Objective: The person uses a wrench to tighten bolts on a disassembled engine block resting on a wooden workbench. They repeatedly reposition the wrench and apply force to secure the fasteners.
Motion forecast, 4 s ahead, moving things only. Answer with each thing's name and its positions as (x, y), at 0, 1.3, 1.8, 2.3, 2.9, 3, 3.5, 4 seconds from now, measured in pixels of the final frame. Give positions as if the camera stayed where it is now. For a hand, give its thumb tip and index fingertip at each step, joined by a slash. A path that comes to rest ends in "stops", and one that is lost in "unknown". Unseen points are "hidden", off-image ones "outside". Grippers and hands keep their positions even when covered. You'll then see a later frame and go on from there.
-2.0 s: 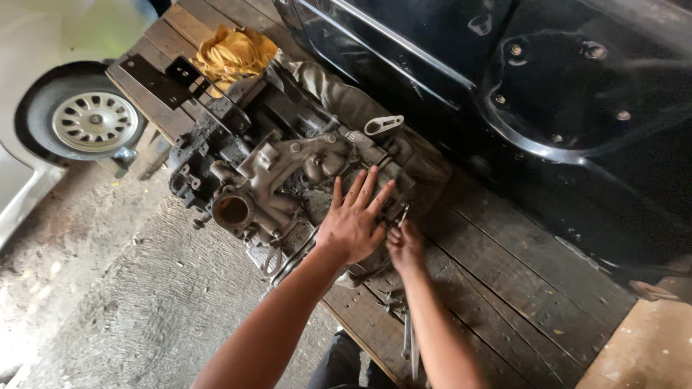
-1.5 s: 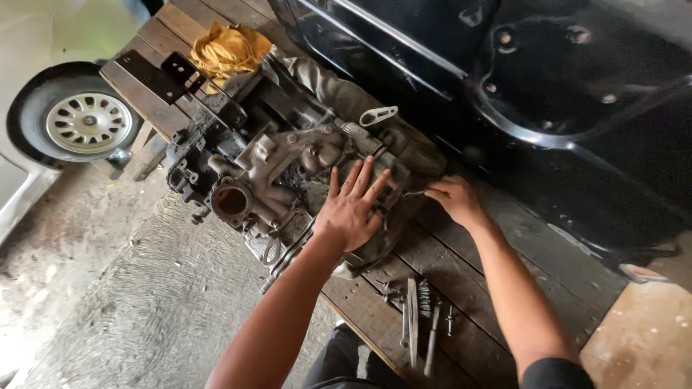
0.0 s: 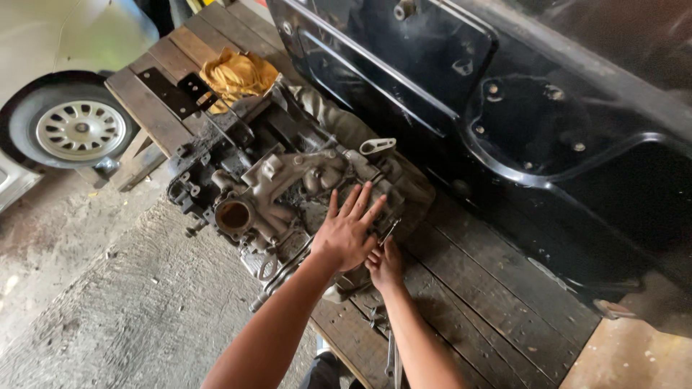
small silver wrench: (388, 233) (390, 239) (394, 237) (394, 238) (396, 237) (403, 234) (399, 233) (396, 234)
right hand: (391, 237)/(380, 241) (392, 243)/(386, 252) (399, 240)/(391, 251) (397, 239)/(390, 250) (401, 234)/(395, 242) (405, 233)/(402, 240) (404, 236)/(398, 245) (401, 235)/(394, 245)

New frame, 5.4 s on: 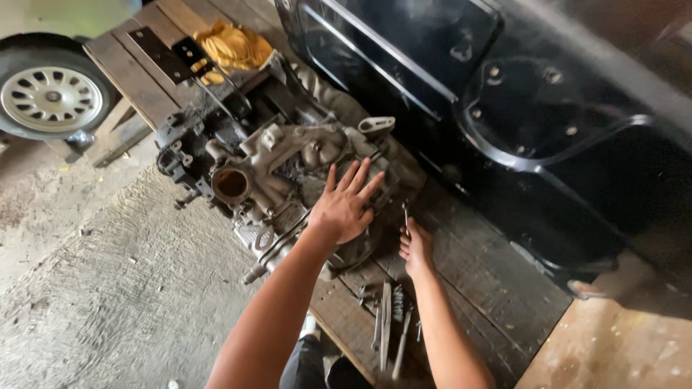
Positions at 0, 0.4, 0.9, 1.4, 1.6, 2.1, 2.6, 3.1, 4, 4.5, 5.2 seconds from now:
small silver wrench: (407, 219) (394, 217) (393, 215) (413, 207) (412, 203) (396, 221) (390, 223) (388, 222) (404, 205) (414, 207) (383, 216)
right hand: (411, 220)/(405, 232) (398, 218)/(392, 228) (398, 216)/(386, 223) (414, 203)/(413, 206) (419, 204)/(426, 203) (399, 226)/(394, 232) (393, 230)/(386, 236) (389, 228)/(383, 235) (413, 205)/(418, 199) (419, 212)/(417, 216) (385, 221)/(376, 229)

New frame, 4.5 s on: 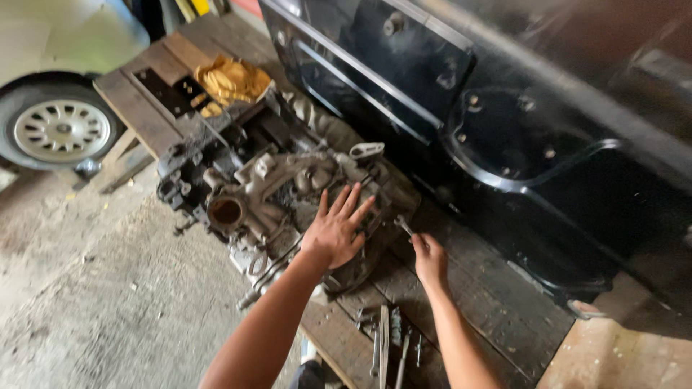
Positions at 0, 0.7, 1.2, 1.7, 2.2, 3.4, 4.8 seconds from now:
small silver wrench: (409, 230) (380, 239) (381, 233) (412, 221) (386, 237) stops
right hand: (413, 236)/(412, 240) (381, 244)/(373, 252) (385, 234)/(377, 243) (419, 224)/(427, 224) (388, 241)/(382, 252) (387, 235)/(383, 243) (382, 245)/(374, 252)

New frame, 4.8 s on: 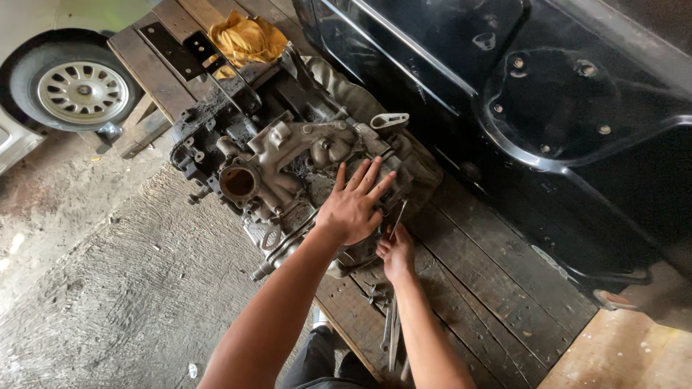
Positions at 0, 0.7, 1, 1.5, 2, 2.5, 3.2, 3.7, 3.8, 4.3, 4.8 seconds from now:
small silver wrench: (399, 218) (401, 212) (420, 199) (419, 210) (399, 215) (399, 216) (438, 191) (415, 213) (410, 215) (400, 216) (400, 214)
right hand: (399, 224)/(390, 231) (404, 213)/(396, 222) (429, 202)/(439, 199) (422, 219)/(414, 229) (399, 220)/(386, 228) (401, 216)/(393, 225) (447, 195)/(456, 195) (417, 222)/(409, 234) (411, 221)/(403, 234) (401, 220)/(390, 231) (398, 218)/(389, 224)

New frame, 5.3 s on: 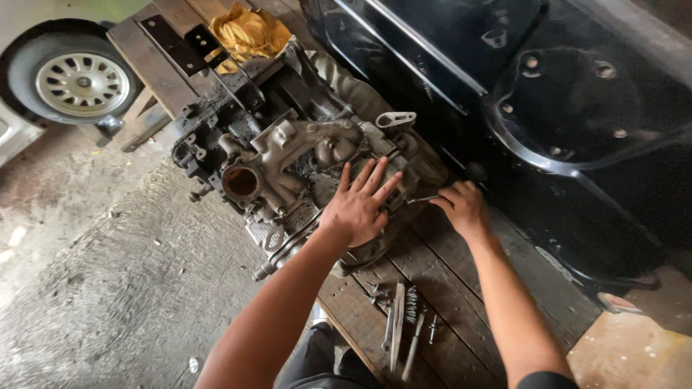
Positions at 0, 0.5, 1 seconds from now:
small silver wrench: (424, 199) (437, 213) (404, 219)
right hand: (433, 200)/(442, 195) (440, 223)/(437, 220) (408, 222)/(400, 230)

